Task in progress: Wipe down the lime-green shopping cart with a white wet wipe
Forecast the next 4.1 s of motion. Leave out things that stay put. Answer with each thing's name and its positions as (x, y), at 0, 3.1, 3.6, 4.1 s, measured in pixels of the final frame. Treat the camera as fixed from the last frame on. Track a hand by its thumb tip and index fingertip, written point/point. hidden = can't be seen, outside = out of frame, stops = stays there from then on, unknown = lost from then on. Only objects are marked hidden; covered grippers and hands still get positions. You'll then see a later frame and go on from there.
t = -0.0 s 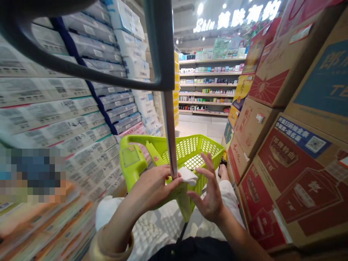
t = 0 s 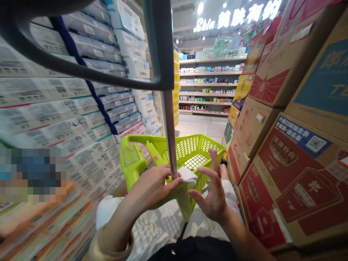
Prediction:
lime-green shopping cart: (182, 161) (177, 165) (175, 165) (174, 161)
right hand: (191, 188)/(195, 173) (190, 183)/(183, 176) stops

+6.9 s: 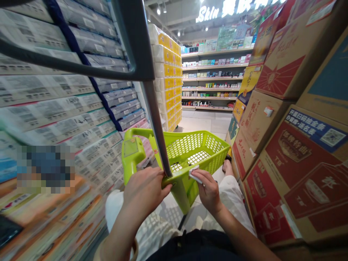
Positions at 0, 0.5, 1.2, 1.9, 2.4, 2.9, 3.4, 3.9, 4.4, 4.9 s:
white wet wipe: (195, 174) (192, 167) (193, 167) (198, 164) (194, 168) (187, 170) (196, 167) (198, 167) (189, 169) (188, 170)
left hand: (167, 184)/(163, 183) (167, 184)/(163, 183) (157, 172)/(152, 167) (186, 176)/(183, 175) (183, 176)/(181, 177) (180, 176)/(178, 178) stops
right hand: (199, 180)/(191, 174) (196, 174)/(185, 165) (195, 173)/(184, 165) (201, 171)/(192, 163) (199, 174)/(189, 165) (194, 177)/(184, 168) (200, 174)/(191, 165) (201, 173)/(192, 164) (195, 176)/(186, 167) (195, 177)/(184, 168)

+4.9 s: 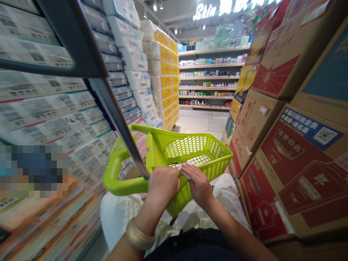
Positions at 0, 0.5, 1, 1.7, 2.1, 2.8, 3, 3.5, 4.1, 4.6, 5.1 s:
lime-green shopping cart: (172, 162) (171, 162) (169, 162) (168, 161) (167, 161) (166, 162) stops
white wet wipe: (185, 169) (191, 166) (198, 167) (200, 167) (199, 167) (192, 170) (199, 168) (194, 169) (196, 169) (205, 166) (204, 166)
left hand: (175, 177)/(174, 177) (174, 178)/(172, 179) (173, 182)/(168, 171) (183, 177)/(180, 175) (182, 176)/(179, 176) stops
right hand: (191, 176)/(181, 168) (195, 173)/(185, 164) (200, 172)/(190, 164) (201, 172)/(193, 164) (201, 173)/(192, 165) (197, 176)/(188, 168) (201, 174)/(192, 166) (199, 176)/(190, 168) (200, 175)/(191, 168) (206, 171)/(198, 164) (205, 173)/(197, 164)

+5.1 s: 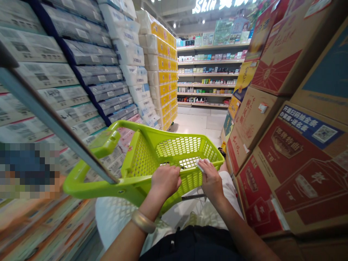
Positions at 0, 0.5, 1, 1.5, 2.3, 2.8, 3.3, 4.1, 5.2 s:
lime-green shopping cart: (160, 159) (160, 159) (161, 155) (162, 153) (162, 151) (162, 151) (162, 152) (163, 152) (166, 150)
white wet wipe: (202, 165) (199, 166) (197, 165) (199, 164) (207, 165) (204, 165) (201, 165) (215, 168) (214, 170)
left hand: (178, 177)/(176, 177) (179, 177)/(177, 176) (173, 172)/(171, 172) (173, 171)/(170, 171) (177, 170)/(171, 168) (192, 175)/(193, 165) (191, 176)/(193, 167) (192, 177)/(194, 168) (187, 172)/(189, 167)
right hand: (203, 171)/(194, 162) (203, 172)/(194, 164) (202, 172)/(193, 164) (202, 171)/(194, 163) (209, 170)/(201, 162) (207, 170)/(199, 162) (205, 172)/(196, 163) (219, 173)/(211, 163) (218, 174)/(210, 167)

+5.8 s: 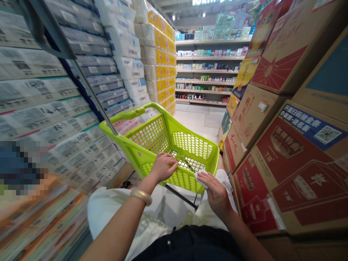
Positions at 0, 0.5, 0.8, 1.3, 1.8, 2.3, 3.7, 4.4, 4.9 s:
lime-green shopping cart: (167, 146) (169, 146) (170, 146) (173, 144) (176, 143) (178, 145) stops
white wet wipe: (201, 178) (188, 172) (199, 178) (202, 173) (200, 177) (199, 173) (196, 176) (185, 181) (190, 179)
left hand: (178, 163)/(179, 168) (181, 163)/(180, 169) (180, 162)/(179, 169) (184, 160)/(182, 166) (180, 163)/(181, 155) (188, 181)/(189, 170) (185, 186)/(184, 181) (181, 183)/(178, 184) (178, 186)/(175, 186)
right hand: (209, 185)/(197, 178) (195, 176)/(183, 173) (206, 183)/(194, 179) (209, 178)/(197, 172) (206, 182)/(194, 175) (203, 182)/(192, 175) (201, 184)/(190, 176) (193, 190)/(181, 183) (197, 186)/(185, 179)

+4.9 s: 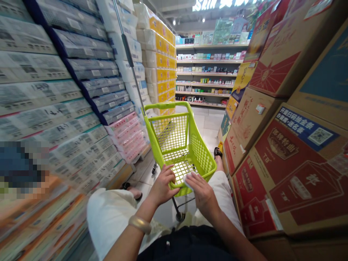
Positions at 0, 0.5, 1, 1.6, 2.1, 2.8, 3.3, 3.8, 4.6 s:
white wet wipe: (189, 179) (203, 173) (204, 172) (182, 181) (186, 181) (199, 174) (191, 178) (189, 180) (196, 175)
right hand: (196, 187)/(184, 180) (207, 181)/(197, 172) (206, 181)/(197, 172) (190, 191)/(178, 185) (193, 190)/(181, 183) (203, 182)/(193, 174) (198, 187)/(186, 179) (197, 188)/(186, 181) (201, 184)/(191, 176)

